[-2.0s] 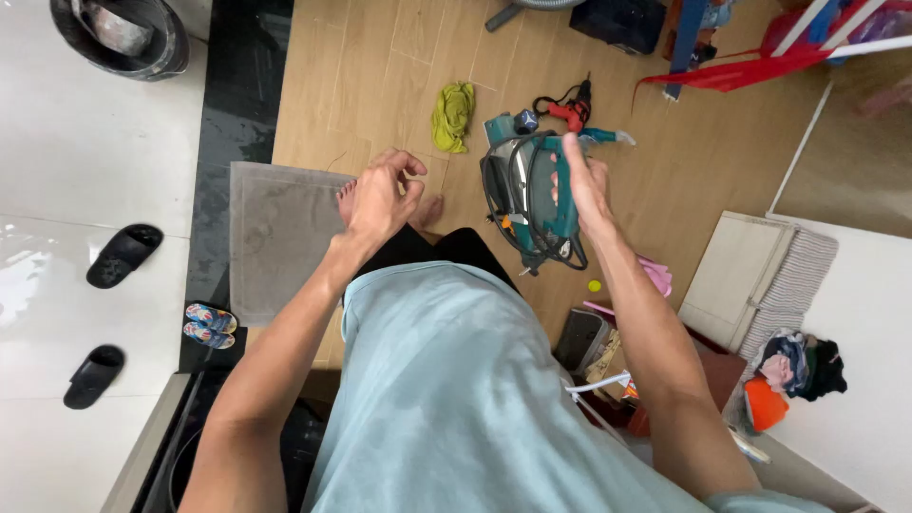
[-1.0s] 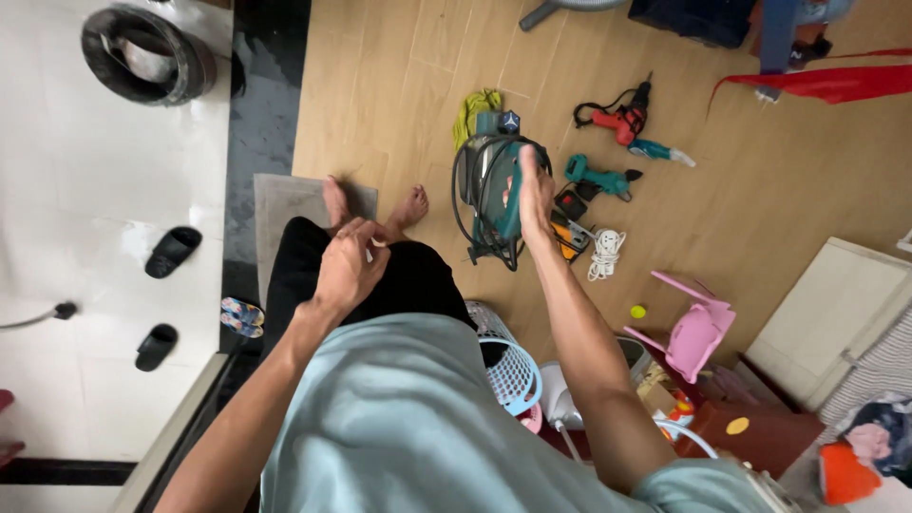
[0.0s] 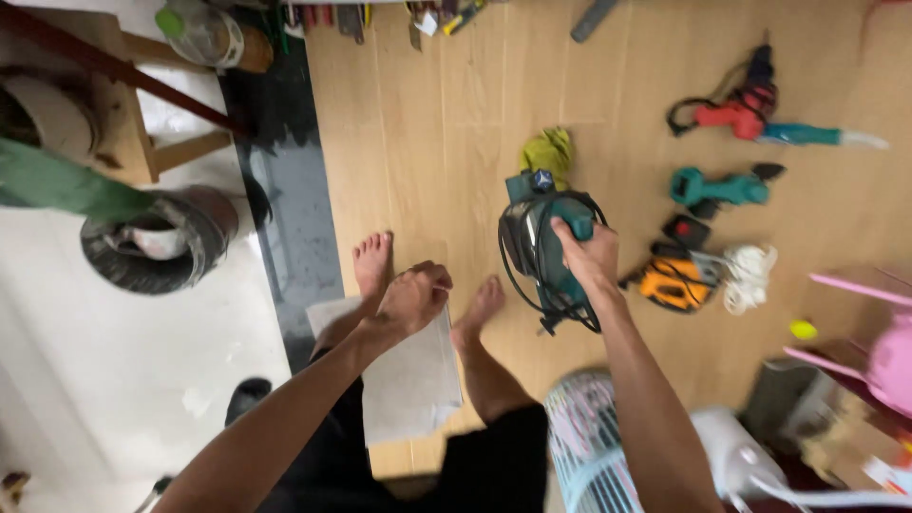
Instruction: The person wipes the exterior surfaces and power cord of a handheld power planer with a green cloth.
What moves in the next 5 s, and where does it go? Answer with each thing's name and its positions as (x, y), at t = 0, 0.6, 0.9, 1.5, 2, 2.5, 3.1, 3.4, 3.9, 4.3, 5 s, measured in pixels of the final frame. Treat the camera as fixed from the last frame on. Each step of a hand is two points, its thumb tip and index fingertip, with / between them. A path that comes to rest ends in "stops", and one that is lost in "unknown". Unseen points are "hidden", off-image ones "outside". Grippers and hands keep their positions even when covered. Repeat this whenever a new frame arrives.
teal power planer: (549, 245) (543, 208) (543, 197) (561, 180) (546, 176) (520, 163) (516, 160) (513, 166) (522, 169) stops
black power cord: (527, 259) (523, 222) (529, 213) (547, 196) (526, 188) (560, 158) (521, 154) (525, 161) (550, 183) (521, 282) (509, 278)
left hand: (439, 290)/(446, 286) (484, 192)/(490, 189) (471, 202)/(476, 202) (484, 209)/(486, 206) (532, 171)/(487, 154) (524, 180)/(510, 166) (502, 172)/(499, 164) (499, 174)/(494, 168) (521, 218)/(537, 203) (469, 304)/(477, 310) (465, 200)/(462, 187)
right hand: (554, 219)/(563, 242) (558, 188)/(558, 209) (572, 157)/(562, 179) (597, 140)/(584, 158) (567, 160)/(565, 159) (529, 164)/(528, 154) (513, 156)/(516, 155) (503, 162)/(513, 157) (555, 198)/(580, 177) (558, 283)/(539, 262) (532, 190)/(521, 180)

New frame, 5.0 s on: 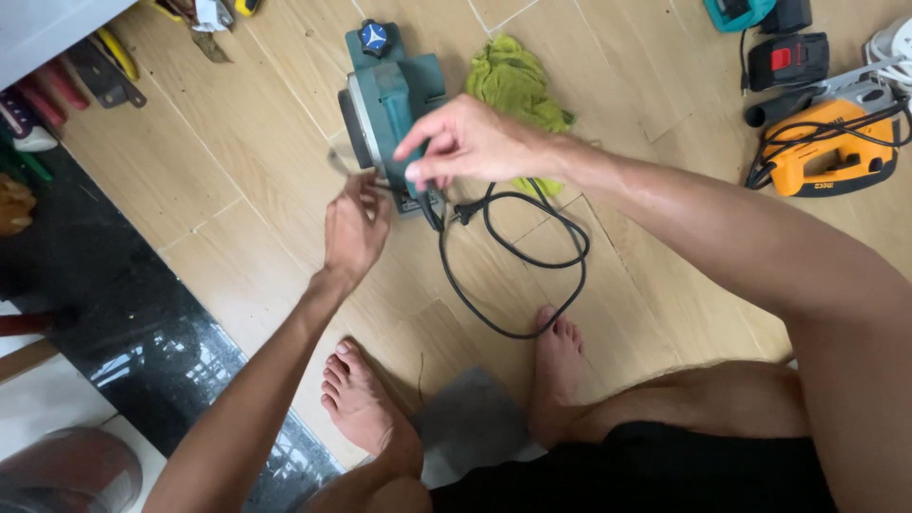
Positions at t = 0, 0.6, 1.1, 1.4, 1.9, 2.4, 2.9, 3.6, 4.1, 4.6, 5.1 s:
green cloth: (513, 97) (524, 118) (586, 88) (564, 96) (586, 118) (595, 127) (595, 127) (595, 127) (567, 124) (624, 154) (652, 114)
black power cord: (499, 242) (486, 250) (477, 250) (491, 253) (555, 253) (577, 253) (516, 263) (574, 295) (590, 309) (576, 301) (570, 295)
left hand: (384, 199)/(375, 181) (475, 269)/(441, 216) (471, 233)/(482, 260) (419, 231)/(404, 224) outside/(615, 12) (626, 317)/(584, 314) (447, 251)/(411, 246) (484, 240)/(485, 255) (526, 319)/(507, 317) (530, 273)/(506, 248) (484, 76)/(501, 73)
right hand: (419, 159)/(404, 149) (535, 114)/(532, 98) outside/(564, 3) (574, 2)/(544, 24) (564, 41)/(564, 58) (612, 192)/(639, 202) (515, 187)/(510, 147) (704, 191)/(701, 186) (602, 72)/(608, 65) outside (616, 0)/outside

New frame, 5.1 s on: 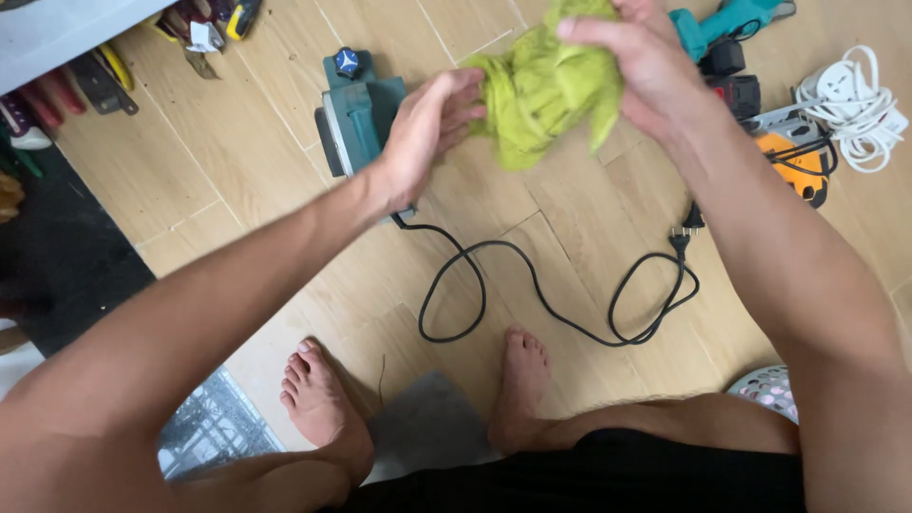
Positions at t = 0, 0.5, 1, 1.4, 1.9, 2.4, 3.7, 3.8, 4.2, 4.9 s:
green cloth: (549, 86) (544, 79) (460, 121) (501, 150) (433, 205) (439, 212) (624, 184) (647, 183) (656, 149) (657, 152)
black power cord: (542, 292) (542, 292) (542, 292) (542, 292) (533, 303) (535, 308) (576, 176) (569, 168) (587, 221) (513, 107)
left hand: (462, 83)/(480, 84) (485, 38)/(486, 32) (605, 164)/(601, 145) (388, 148)/(389, 137) (391, 161)/(406, 154) (397, 165)/(411, 158) (471, 188)/(457, 201) (459, 183)/(443, 200) (488, 169)/(481, 137) (374, 91)/(344, 126)

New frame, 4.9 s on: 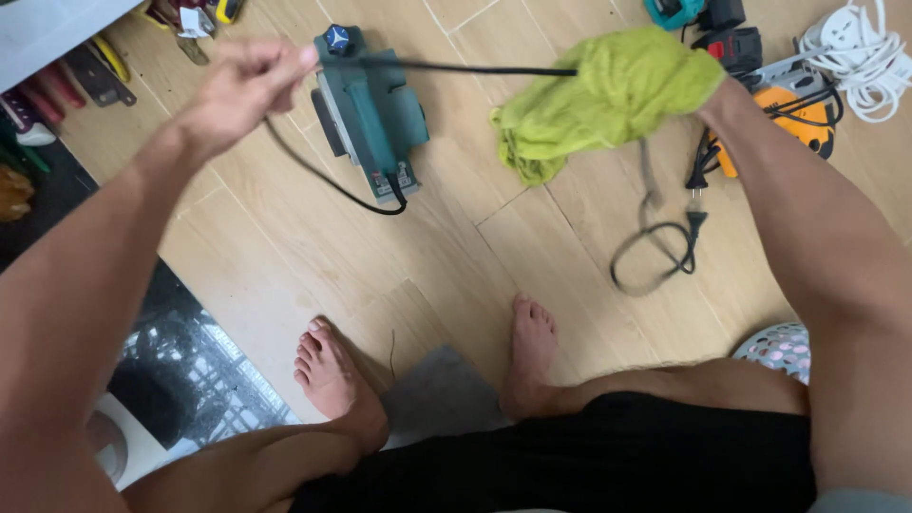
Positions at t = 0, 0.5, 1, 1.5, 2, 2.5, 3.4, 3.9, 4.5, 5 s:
green cloth: (606, 97) (516, 100) (478, 87) (449, 73) (446, 87) (473, 90) (464, 68) (516, 97) (571, 64) (537, 55)
black power cord: (470, 70) (557, 167) (333, 62) (324, 117) (290, 89) (287, 119) (292, 172) (225, 167) (281, 196) (311, 277)
left hand: (322, 61)/(297, 100) (474, 135)/(447, 125) (187, 33)/(188, 53) (267, 81)/(267, 86) (273, 26)/(253, 76) (201, 109)/(202, 106) unknown
right hand: (598, 83)/(589, 78) (481, 130)/(455, 94) (450, 108)/(427, 77) (423, 115)/(395, 87) (418, 122)/(395, 76) (436, 96)/(420, 77) (433, 72)/(414, 63) (498, 86)/(487, 84) (584, 10)/(575, 16) outside

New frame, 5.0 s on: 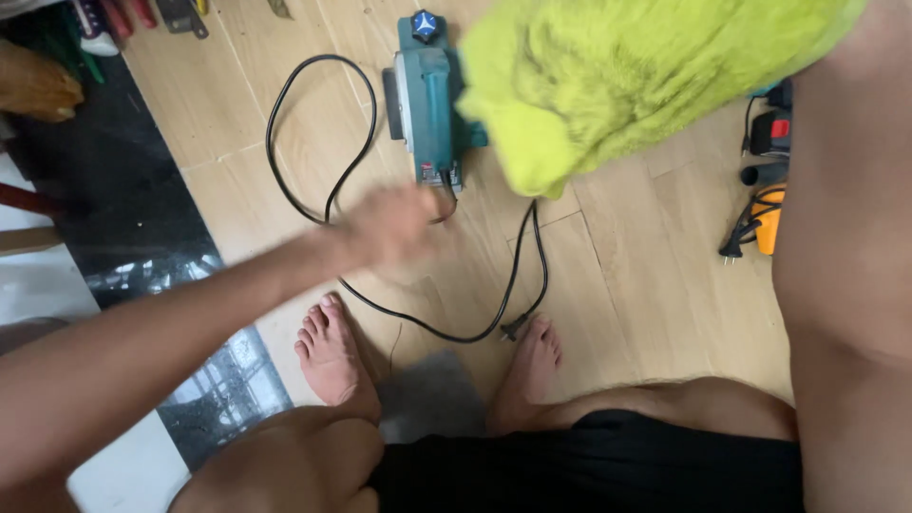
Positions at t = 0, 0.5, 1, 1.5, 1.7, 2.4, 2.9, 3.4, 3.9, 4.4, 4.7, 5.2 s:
teal power planer: (432, 103) (432, 103) (432, 103) (432, 103) (432, 103) (432, 103) (419, 57) (420, 58) (421, 63) (412, 69) (416, 61) (417, 82)
green cloth: (627, 78) (676, 72) (474, 107) (488, 115) (485, 120) (567, 79) (514, 121) (507, 123) (518, 131) (491, 117) (485, 118) (540, 136)
black power cord: (370, 256) (386, 223) (302, 199) stops
left hand: (452, 256)/(435, 222) (346, 204)/(342, 196) (387, 219)/(388, 197) (446, 109)/(426, 48) (440, 107)/(430, 67) (460, 114)/(434, 100) (464, 129)/(438, 93) (465, 127)/(440, 90) (470, 131)/(446, 90) (460, 138)/(448, 103) (455, 144)/(445, 99) (382, 176)/(372, 171)
right hand: (734, 14)/(711, 28) outside/(655, 29) (485, 47)/(510, 44) (436, 79)/(441, 9) (431, 70)/(445, 5) outside (496, 116)/(506, 85) (500, 62)/(474, 62) (529, 95)/(522, 98) (444, 45)/(445, 32) (461, 128)/(465, 96) (532, 45)/(516, 58)

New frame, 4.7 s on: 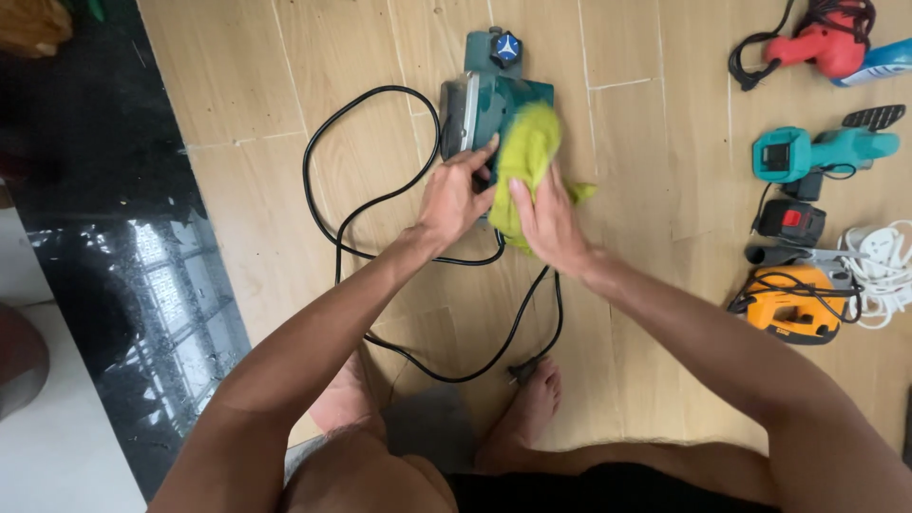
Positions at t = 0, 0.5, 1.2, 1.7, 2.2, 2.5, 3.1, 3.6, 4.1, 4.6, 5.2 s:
teal power planer: (494, 114) (496, 138) (503, 132) (498, 129) (506, 127) stops
green cloth: (527, 171) (601, 213) (431, 160) (431, 160) (442, 163) (433, 159) (416, 151) (424, 168) (423, 163) (428, 169) (428, 173)
left hand: (497, 192)/(495, 146) (404, 203)/(393, 195) (409, 178)/(392, 181) (400, 145)/(360, 135) (409, 108)/(390, 121) (415, 44)/(441, 38) (470, 135)/(462, 120) (469, 209)/(482, 163) (483, 191)/(489, 153) (488, 177)/(500, 147) (473, 184)/(478, 154)
right hand: (516, 183)/(522, 152) (630, 138)/(602, 140) (528, 132)/(554, 160) (505, 142)/(509, 127) (513, 145)/(514, 129) (510, 148)/(514, 123) (508, 147)/(512, 131) (507, 149)/(526, 136) (506, 151)/(529, 136) (507, 154)/(530, 145) (509, 159)/(529, 141)

